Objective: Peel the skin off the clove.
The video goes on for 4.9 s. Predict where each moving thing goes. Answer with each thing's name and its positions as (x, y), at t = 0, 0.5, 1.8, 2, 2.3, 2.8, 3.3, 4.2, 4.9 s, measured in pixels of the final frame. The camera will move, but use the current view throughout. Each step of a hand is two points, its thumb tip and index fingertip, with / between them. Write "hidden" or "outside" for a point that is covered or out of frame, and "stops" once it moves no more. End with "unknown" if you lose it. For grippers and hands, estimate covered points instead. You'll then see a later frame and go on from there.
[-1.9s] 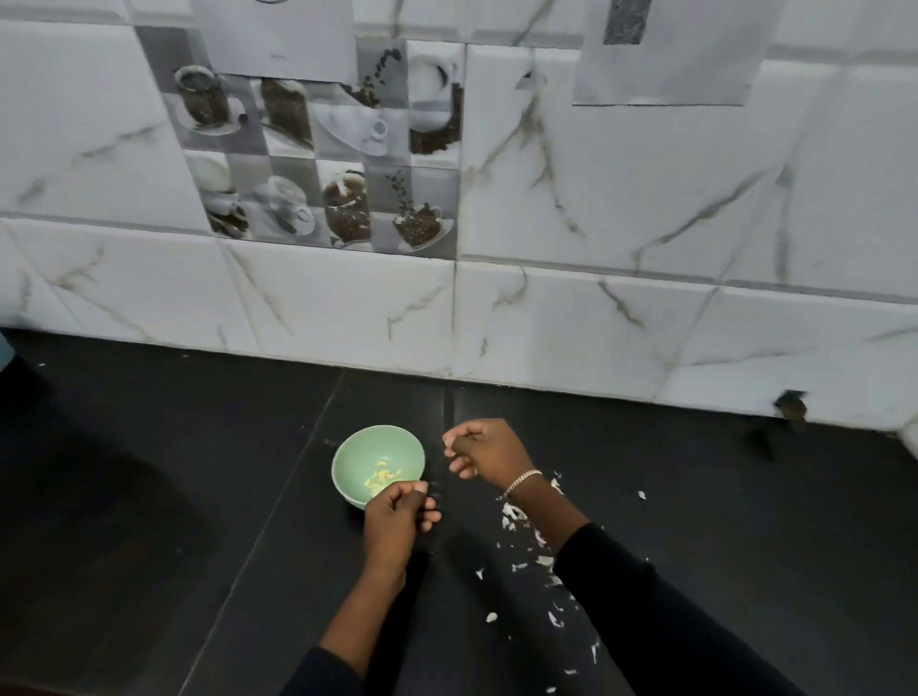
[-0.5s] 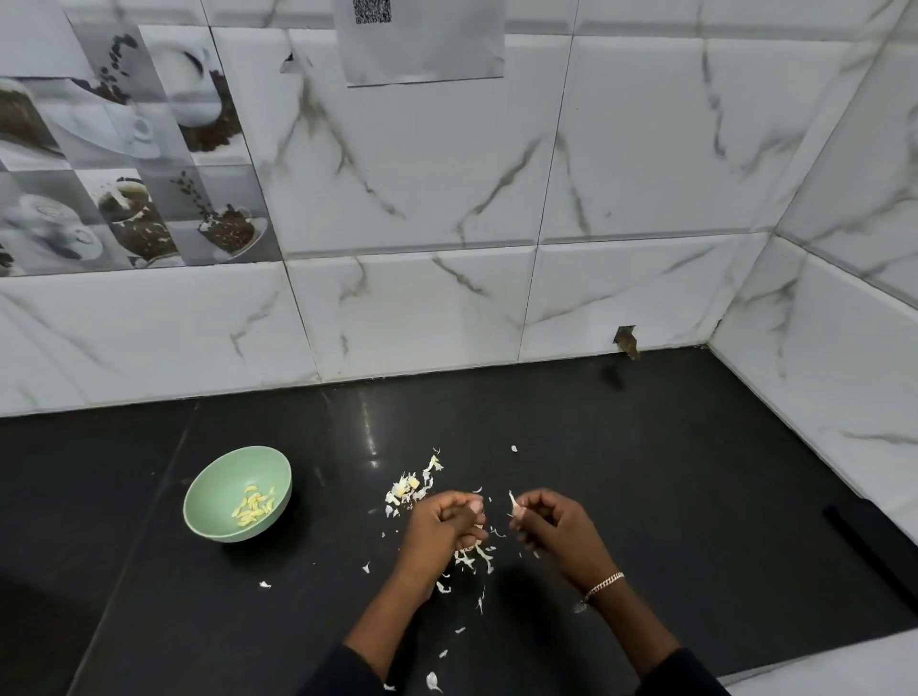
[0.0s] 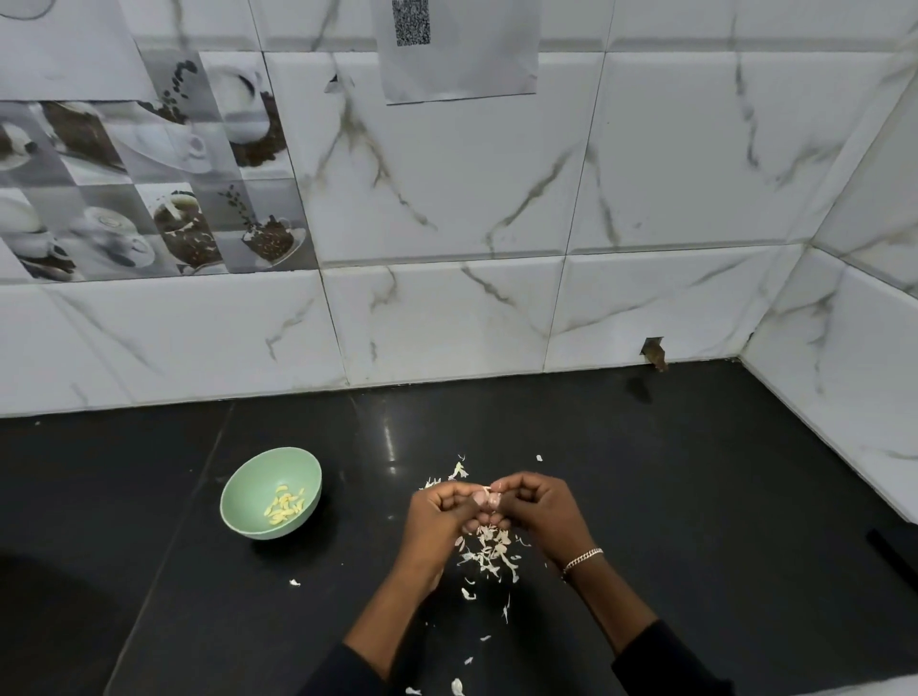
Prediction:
small slender garlic clove: (488, 494) (464, 492) (452, 477) (455, 477) (458, 479) (468, 478) (469, 468) (469, 475) (464, 475)
left hand: (484, 501)/(489, 499) (460, 493)/(458, 486) (448, 483)/(454, 477) (447, 483)/(454, 477) (453, 479)/(456, 476) (461, 477)/(474, 484) (462, 470)/(467, 470) (468, 468)/(476, 474) (458, 466)/(465, 462)
right hand: (490, 500)/(494, 494) (474, 493)/(470, 495) (492, 512)/(497, 516) (496, 504)/(484, 504) (473, 480)/(483, 484) (469, 478)/(471, 477) (474, 469)/(472, 476) (470, 472)/(483, 487) (491, 478)/(503, 491)

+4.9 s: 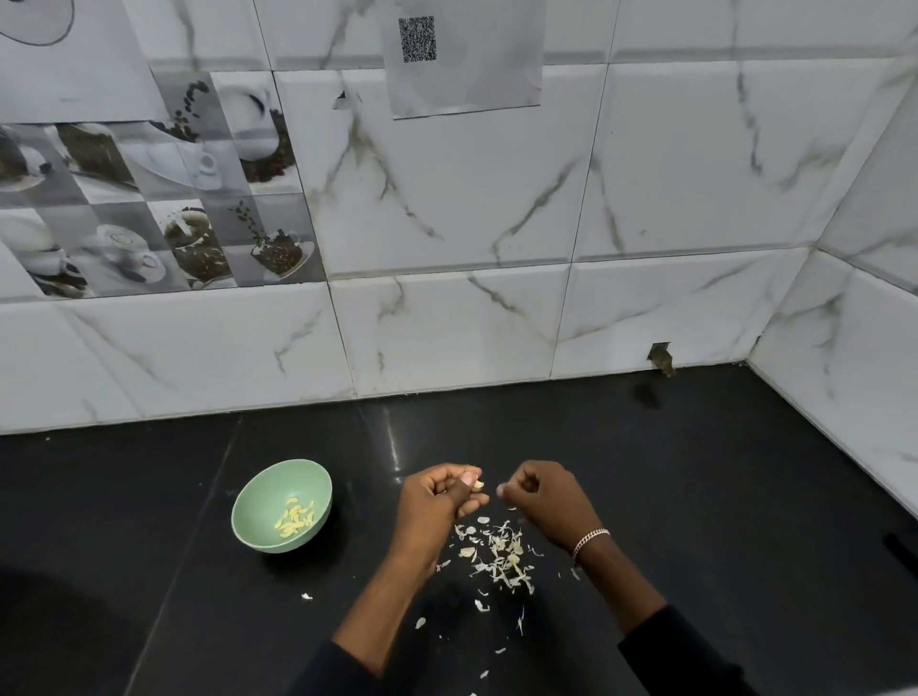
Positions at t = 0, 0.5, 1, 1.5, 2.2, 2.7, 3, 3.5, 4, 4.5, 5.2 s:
small slender garlic clove: (478, 485) (485, 495) (489, 492) (497, 484) (487, 489) (490, 487) (491, 487) (489, 484) (488, 489) (463, 482) (296, 504)
left hand: (471, 476)/(478, 472) (482, 484)/(488, 487) (483, 484)/(494, 487) (495, 481)/(500, 479) (480, 494)/(483, 483) (487, 492)/(482, 480) (489, 490)/(483, 478) (481, 486)/(480, 471) (477, 492)/(473, 475) (459, 492)/(451, 481) (412, 558)/(414, 550)
right hand: (505, 488)/(517, 501) (493, 491)/(493, 503) (489, 492)/(498, 506) (497, 483)/(503, 501) (520, 509)/(519, 505) (491, 499)/(494, 493) (494, 489)/(496, 495) (521, 483)/(527, 509) (507, 497)/(520, 506) (468, 495)/(470, 487) (298, 504)/(312, 499)

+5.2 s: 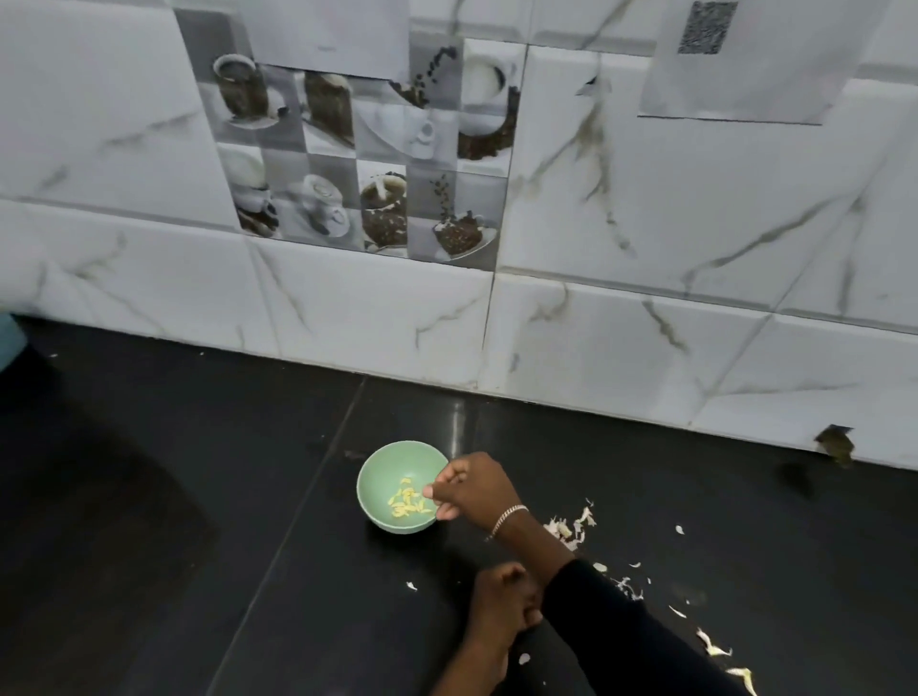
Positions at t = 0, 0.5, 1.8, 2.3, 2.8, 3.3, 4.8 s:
pale yellow garlic clove: hidden hidden (744, 677) (677, 593) (653, 568) (662, 568) (660, 551)
left hand: (534, 591)/(541, 585) (456, 531)/(464, 527) (632, 613)/(641, 616) (680, 613)/(683, 604) (646, 577)/(657, 582) (653, 572)/(667, 577) (653, 554)/(661, 570)
right hand: (430, 496)/(443, 495) (433, 475)/(425, 474) (747, 689)/outside (676, 611)/(685, 614) (673, 580)/(670, 570) (668, 568)/(660, 571) (669, 558)/(678, 579)

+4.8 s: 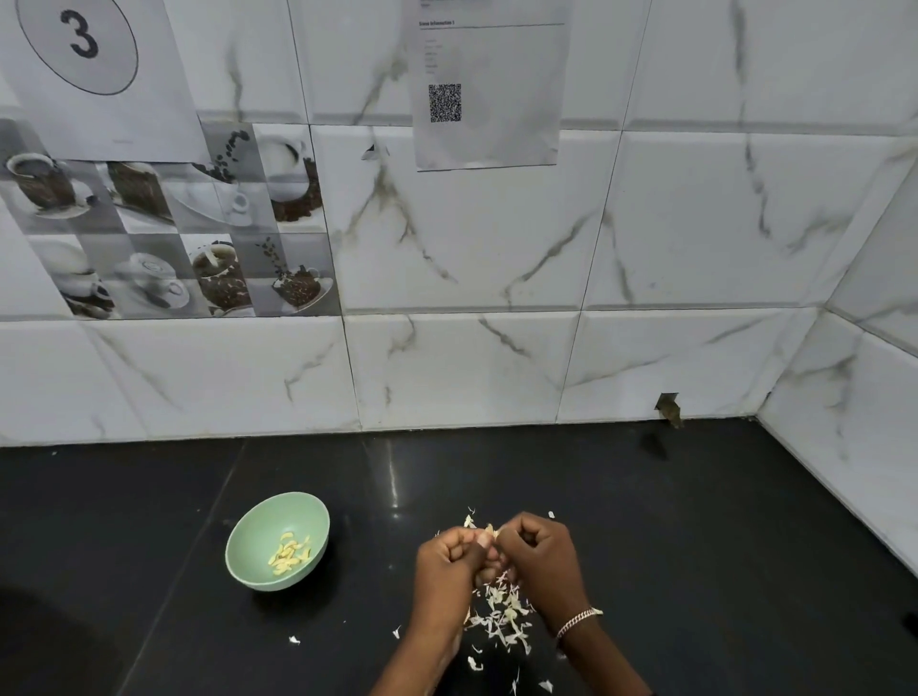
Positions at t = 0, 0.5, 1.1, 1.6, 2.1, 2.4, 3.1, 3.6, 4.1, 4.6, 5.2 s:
pale yellow garlic clove: (492, 534) (483, 523) (492, 540) (487, 536) (491, 541) (493, 548) (486, 516) (493, 527) (486, 536) (472, 537) (467, 545)
left hand: (487, 539)/(495, 551) (479, 533)/(490, 540) (483, 542)/(486, 555) (481, 541)/(482, 548) (485, 545)/(485, 552) (483, 548)/(484, 558) (480, 530)/(491, 539) (487, 533)/(496, 549) (478, 543)/(490, 559) (466, 540)/(468, 555) (463, 547)/(465, 565)
right hand: (503, 538)/(503, 554) (504, 536)/(518, 570) (506, 539)/(500, 553) (504, 557)/(513, 557) (502, 550)/(496, 540) (502, 546)/(496, 555) (506, 545)/(506, 561) (493, 537)/(492, 529) (484, 545)/(492, 546) (480, 541)/(475, 543) (475, 547)/(472, 550)

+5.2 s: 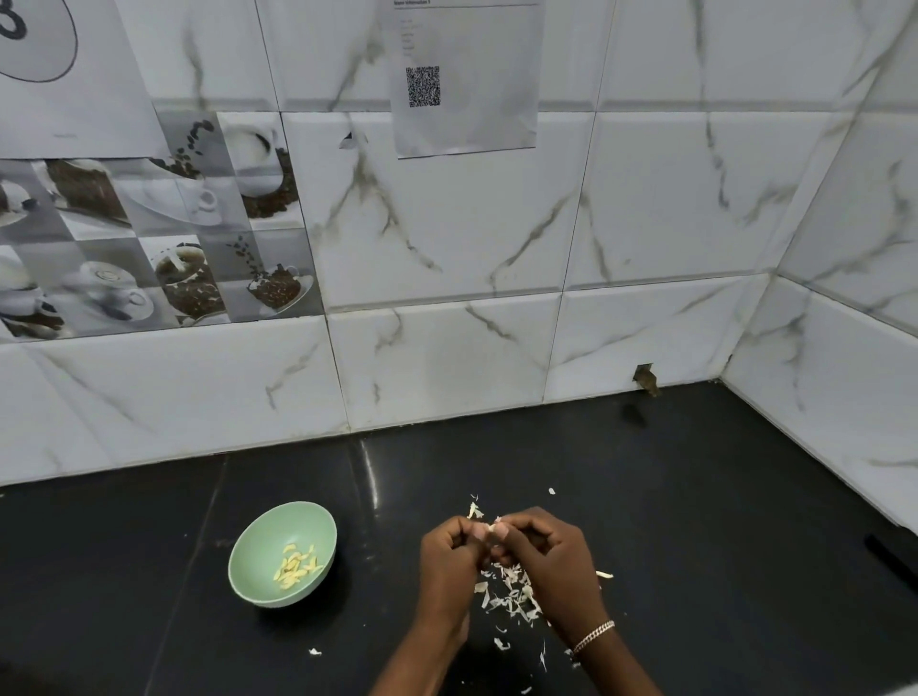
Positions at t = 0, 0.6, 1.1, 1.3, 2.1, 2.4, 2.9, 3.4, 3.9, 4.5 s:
pale yellow garlic clove: (492, 528) (510, 526) (510, 527) (518, 528) (522, 524) (511, 520) (520, 520) (521, 517) (518, 516) (511, 513)
left hand: (486, 531)/(491, 549) (493, 534)/(503, 547) (492, 526)/(505, 544) (505, 530)/(517, 547) (508, 533)/(518, 542) (502, 519)/(516, 541) (519, 523)/(525, 545) (511, 520)/(523, 540) (506, 522)/(525, 536) (510, 516)/(519, 541)
right hand: (502, 529)/(499, 532) (520, 528)/(512, 543) (514, 537)/(518, 545) (525, 523)/(527, 533) (531, 522)/(522, 530) (522, 522)/(515, 526) (529, 520)/(519, 534) (533, 513)/(530, 524) (524, 514)/(523, 535) (516, 516)/(513, 510)

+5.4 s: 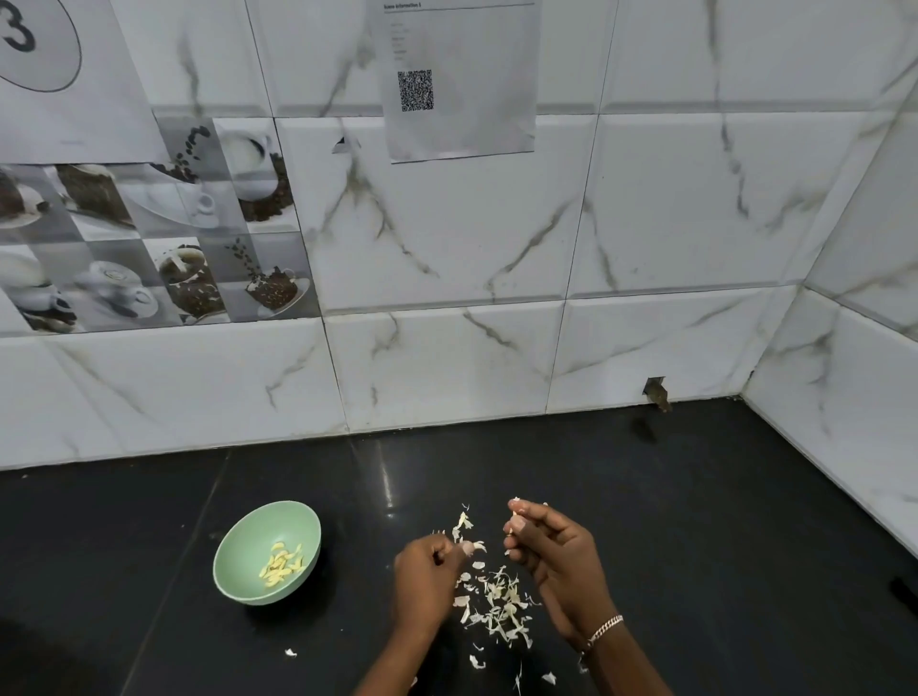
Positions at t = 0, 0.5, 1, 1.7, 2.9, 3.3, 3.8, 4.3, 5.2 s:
pale yellow garlic clove: (515, 517) (510, 531) (432, 528) (278, 540) hidden hidden hidden hidden hidden
thin unpeeled garlic clove: (593, 600) (593, 600) (593, 600) (593, 600) (593, 600) (593, 600) (592, 603) (591, 605) (491, 566)
left hand: (469, 546)/(460, 569) (443, 570)/(455, 543) (393, 567)/(395, 560) (347, 588)/(359, 584) (447, 590)/(461, 574) (490, 570)/(496, 582) (456, 601)/(478, 599) (466, 593)/(478, 605) (500, 567)/(487, 573)
right hand: (514, 529)/(510, 511) (508, 540)/(507, 538) (430, 532)/(430, 536) (283, 540)/(280, 536) (504, 569)/(495, 572) (505, 584)/(492, 593) (519, 595)/(541, 606) (598, 609)/(588, 609) (493, 568)/(498, 561)

